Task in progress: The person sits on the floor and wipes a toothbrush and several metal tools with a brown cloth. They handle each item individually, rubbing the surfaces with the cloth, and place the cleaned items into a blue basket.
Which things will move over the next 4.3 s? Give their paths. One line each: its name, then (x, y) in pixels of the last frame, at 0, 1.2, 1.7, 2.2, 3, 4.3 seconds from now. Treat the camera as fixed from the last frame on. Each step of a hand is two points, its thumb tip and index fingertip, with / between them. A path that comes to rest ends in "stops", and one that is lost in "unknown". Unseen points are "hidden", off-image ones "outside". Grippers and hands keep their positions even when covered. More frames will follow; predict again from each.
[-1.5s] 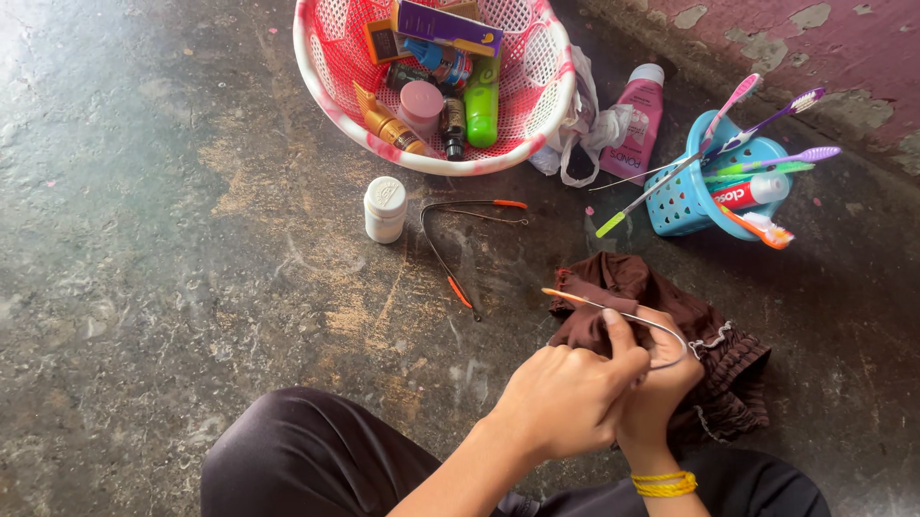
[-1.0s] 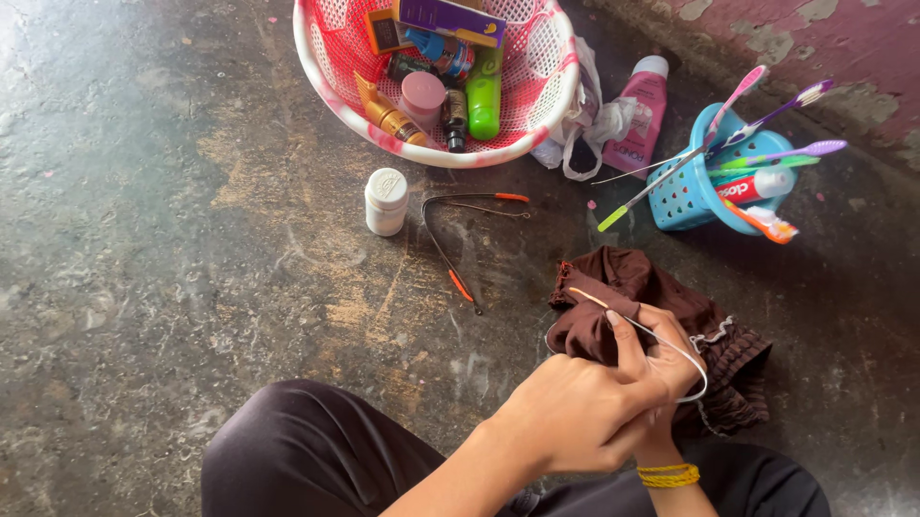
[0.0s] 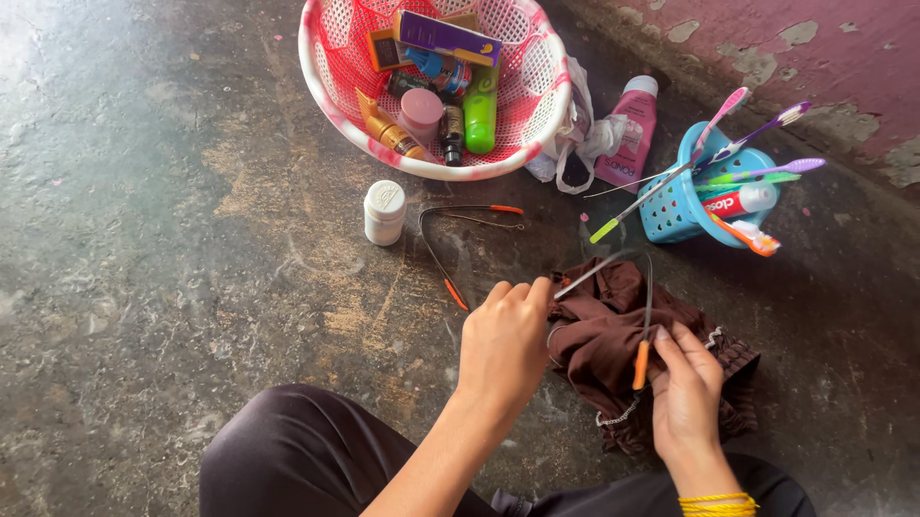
brown cloth: (632, 342) (673, 348) (666, 337) (641, 343) (649, 333) (656, 343)
metal tongue cleaner with orange handles: (630, 266) (588, 300) (589, 302) (652, 315) (675, 336) (571, 295)
left hand: (527, 324)/(537, 304) (577, 317)/(557, 325) (588, 349)/(575, 348) (613, 373)/(598, 371) (642, 406)/(620, 384) (553, 294)/(553, 290)
right hand: (664, 330)/(651, 320) (775, 327)/(767, 304) (646, 314)/(646, 300) (650, 340)/(654, 304) (623, 320)/(610, 316) (560, 333)/(556, 326)

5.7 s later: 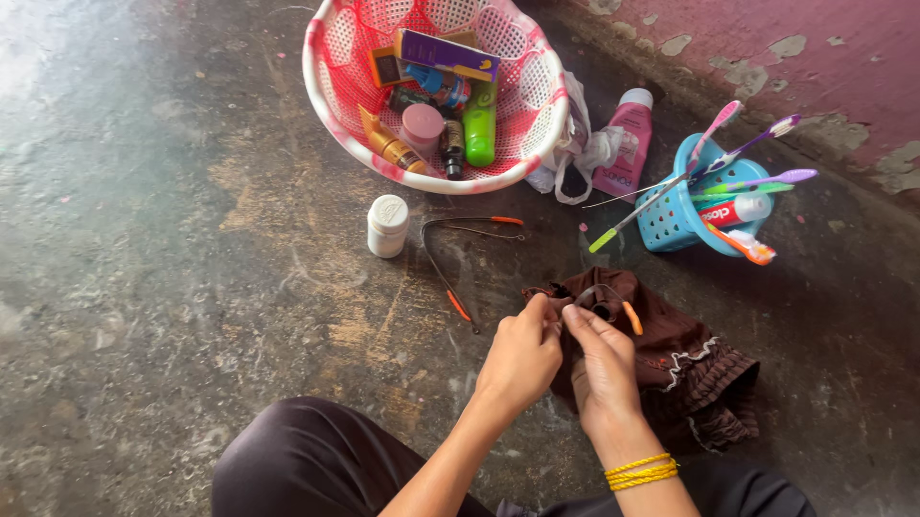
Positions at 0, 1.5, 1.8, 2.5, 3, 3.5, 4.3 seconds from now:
brown cloth: (654, 356) (656, 357) (657, 358) (655, 364) (663, 367) (615, 352) (660, 363)
metal tongue cleaner with orange handles: (601, 290) (638, 308) (594, 282) (581, 293) (627, 303) (626, 310) (590, 261)
left hand: (550, 325)/(549, 321) (542, 324)/(535, 324) (530, 320)/(529, 316) (527, 328)/(527, 327) (546, 325)/(541, 319) (533, 325)/(529, 324) (542, 325)/(541, 324)
right hand: (571, 312)/(563, 306) (583, 323)/(573, 297) (569, 330)/(560, 304) (594, 298)/(610, 270) (577, 282)/(564, 289) (612, 288)/(614, 274) (590, 277)/(594, 264)

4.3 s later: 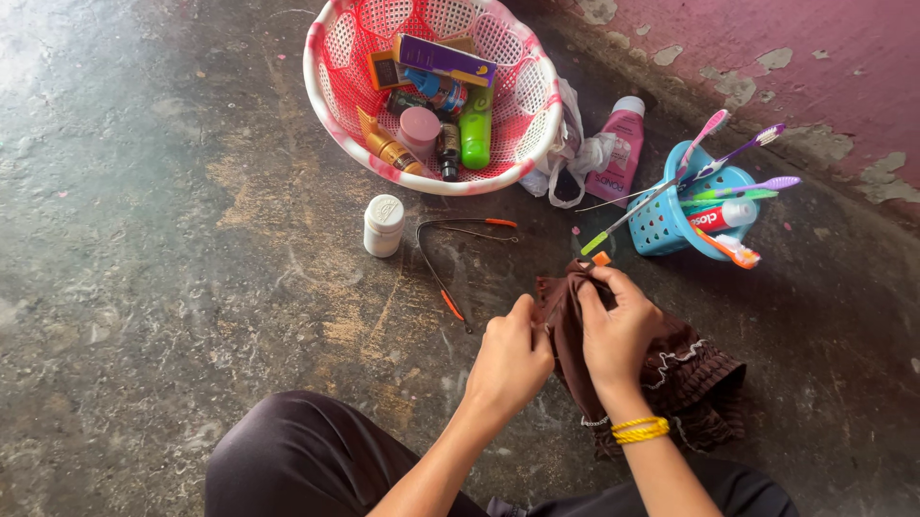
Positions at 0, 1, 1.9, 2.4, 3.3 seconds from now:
brown cloth: (654, 366) (609, 356) (619, 361) stops
metal tongue cleaner with orange handles: (586, 264) (532, 277) (690, 321) (810, 252) (713, 206)
left hand: (538, 327)/(537, 326) (514, 306)/(505, 310) (668, 327)/(665, 315) (733, 280)/(746, 271) (677, 192)/(674, 187)
right hand: (586, 280)/(590, 268) (645, 341)/(638, 314) (743, 338)/(708, 322) (799, 285)/(782, 282) (751, 264)/(728, 249)

